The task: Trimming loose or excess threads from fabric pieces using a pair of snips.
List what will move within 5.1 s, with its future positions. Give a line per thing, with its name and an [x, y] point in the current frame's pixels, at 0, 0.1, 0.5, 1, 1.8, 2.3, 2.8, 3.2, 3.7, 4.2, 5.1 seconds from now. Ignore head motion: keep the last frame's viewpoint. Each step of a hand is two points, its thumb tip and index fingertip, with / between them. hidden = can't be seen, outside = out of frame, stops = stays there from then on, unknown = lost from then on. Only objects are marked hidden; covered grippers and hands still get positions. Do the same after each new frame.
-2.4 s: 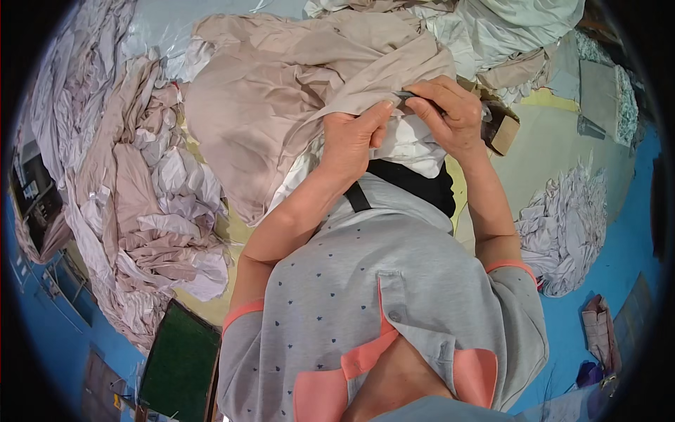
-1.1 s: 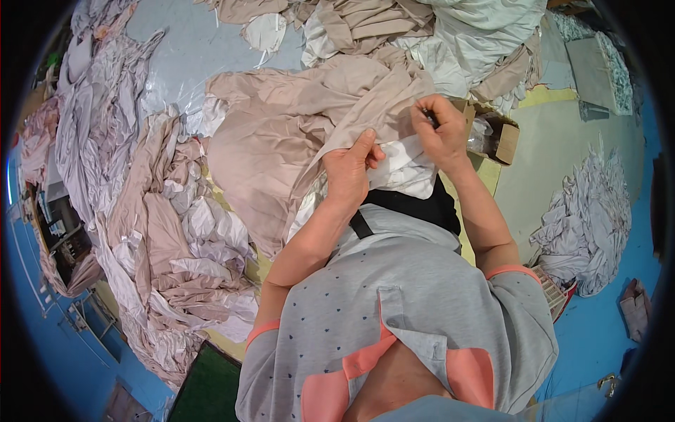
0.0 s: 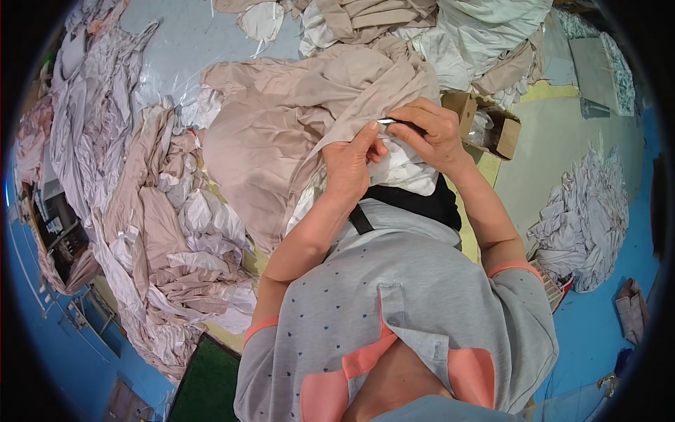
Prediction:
black thread snips: [399, 123] [399, 123] [414, 111] [411, 107] [392, 91] [384, 102] [386, 102] [393, 94] stops
left hand: [374, 125]/[373, 126] [374, 125]/[374, 125] [377, 130]/[381, 131] [378, 135]/[384, 141] [373, 127]/[373, 126] [375, 132]/[375, 131] [368, 134]/[366, 128] [361, 136]/[370, 141] [375, 150]/[379, 153] stops
right hand: [396, 127]/[395, 116] [397, 127]/[396, 116] [395, 120]/[392, 105] [396, 112]/[396, 108] [383, 95]/[380, 89] [373, 121]/[377, 124] [371, 114]/[374, 114] [373, 109]/[372, 110] [377, 110]/[376, 112] [376, 109]/[376, 106] [375, 105]/[375, 106]

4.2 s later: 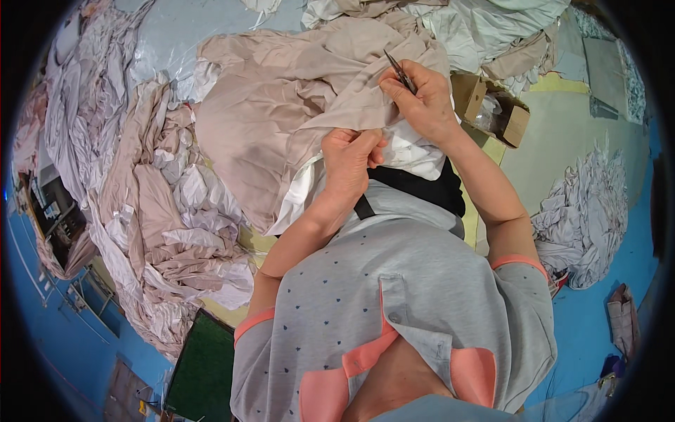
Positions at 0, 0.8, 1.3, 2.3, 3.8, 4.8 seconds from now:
black thread snips: [402, 74] [405, 69] [407, 67] [423, 102] [416, 120] [417, 119]
left hand: [377, 134]/[380, 135] [377, 128]/[382, 131] [376, 132]/[381, 129] [391, 110]/[387, 113] [377, 120]/[379, 131] [387, 112]/[379, 126]
right hand: [384, 85]/[383, 82] [382, 80]/[382, 81] [382, 78]/[382, 79] [409, 107]/[410, 99] [396, 130]/[394, 134] [397, 129]/[398, 135]

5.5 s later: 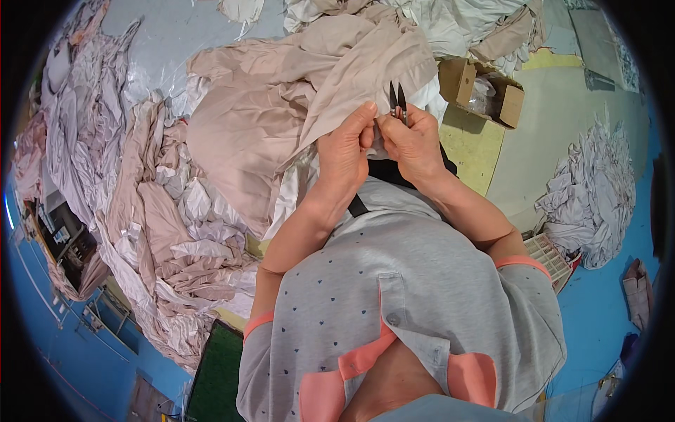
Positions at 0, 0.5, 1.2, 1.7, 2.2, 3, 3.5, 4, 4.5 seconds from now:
black thread snips: [399, 103] [403, 115] [410, 96] [431, 87] [441, 110] [483, 63] outside outside outside
beige garment with white lining: [304, 110] [301, 111] [313, 107] [316, 98] [307, 101] [324, 102] [306, 99] [297, 94] [308, 84]
left hand: [369, 105]/[363, 116] [365, 106]/[362, 119] [344, 110]/[346, 129] [272, 151]/[277, 161] [243, 152]/[249, 157] [190, 182]/[198, 181] [212, 120]/[215, 134] [217, 106]/[228, 112] [225, 100]/[236, 101]
right hand: [381, 117]/[384, 126] [381, 124]/[380, 129] [389, 99]/[395, 119] [410, 87]/[414, 101] [415, 106]/[412, 108] [468, 64]/[463, 56] [434, 6]/[435, 8] outside outside

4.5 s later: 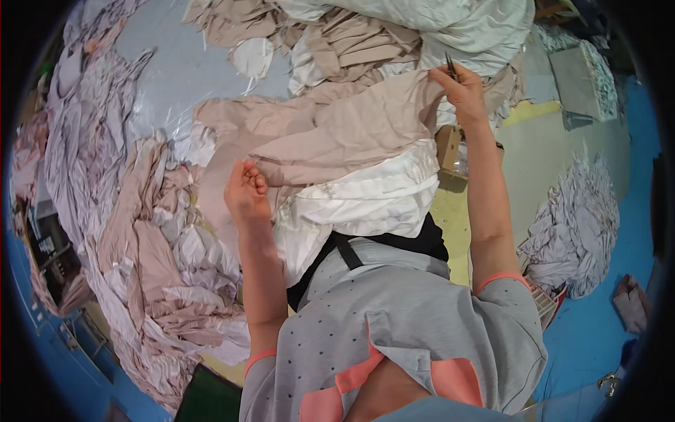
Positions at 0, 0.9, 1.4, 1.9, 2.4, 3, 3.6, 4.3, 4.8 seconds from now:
black thread snips: [451, 69] [465, 53] [463, 52] [456, 53] [460, 50] [369, 119] [340, 161] [347, 161] [347, 167]
beige garment with white lining: [316, 158] [302, 166] [304, 164] [302, 166] [300, 166] [295, 169] stops
left hand: [238, 162]/[248, 164] [260, 174]/[255, 163] [294, 150]/[293, 148] [278, 157]/[283, 154] [274, 173]/[276, 172] [286, 172]/[287, 165] [312, 177]/[313, 164] [319, 181]/[319, 177] [297, 188]/[297, 189]
right hand: [432, 72]/[432, 72] [452, 57]/[450, 57] [451, 57]/[450, 59] [443, 57]/[442, 58] [444, 54]/[444, 54] [353, 118]/[346, 113] [317, 176]/[317, 169] [328, 177]/[330, 182] [327, 185]/[333, 189]

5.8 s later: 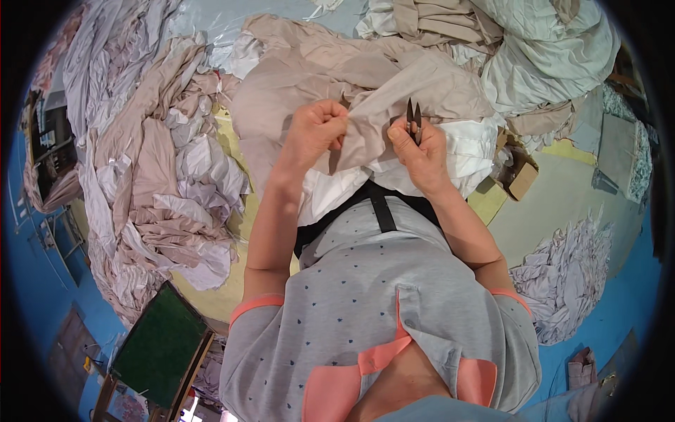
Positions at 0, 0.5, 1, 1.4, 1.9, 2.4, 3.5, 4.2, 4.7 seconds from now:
black thread snips: [415, 120] [396, 110] [399, 104] [402, 105] [397, 109] [524, 132] [510, 169] [482, 160] [515, 189]
beige garment with white lining: [353, 102] [355, 100] [354, 101] [355, 101] [357, 101] [364, 111] [389, 112] [385, 111] [391, 112]
left hand: [349, 124]/[350, 124] [366, 128]/[367, 129] [369, 120]/[373, 124] [373, 123]/[374, 124] [370, 118]/[369, 119] [325, 83]/[316, 76] [361, 130]/[378, 116] [351, 131]/[367, 117] [385, 137]/[396, 121]
right hand: [388, 130]/[392, 139] [388, 116]/[381, 109] [385, 115]/[390, 116] [389, 117]/[391, 117] [388, 109]/[392, 105] [508, 120]/[499, 107] [488, 159]/[491, 157] [465, 151]/[471, 148] [501, 175]/[501, 181]

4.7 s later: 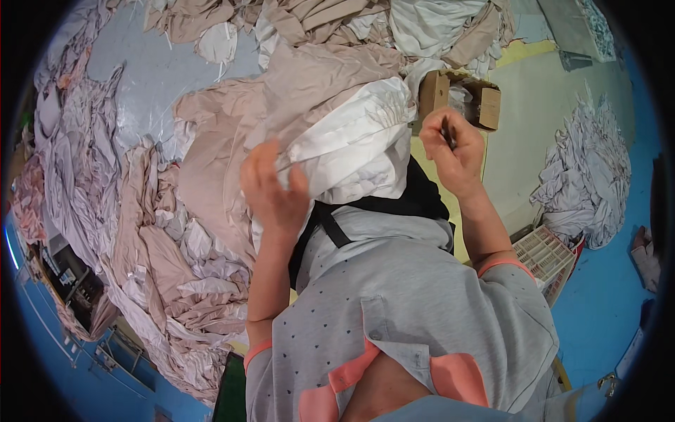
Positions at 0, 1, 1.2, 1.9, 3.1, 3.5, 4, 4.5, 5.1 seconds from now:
black thread snips: [448, 134] [372, 98] [325, 107] [321, 126] [311, 138] [315, 129] [361, 192] [519, 100] [510, 90]
beige garment with white lining: [292, 136] [278, 137] [277, 138] [277, 139] [279, 140] [280, 140] [285, 139] stops
left hand: [293, 164]/[289, 147] [298, 115]/[307, 114] [295, 119]/[297, 117] [295, 131]/[289, 141] [285, 135]/[282, 145] [281, 138]/[278, 148] [346, 201]/[347, 199] [371, 209]/[367, 208] [314, 169]/[320, 175]
right hand: [423, 129]/[428, 135] [350, 106]/[344, 80] [338, 118]/[327, 101] [326, 135]/[323, 116] [323, 147]/[319, 130] [327, 138]/[321, 125] [356, 202]/[340, 183] [498, 108]/[495, 104] [496, 91]/[496, 84]

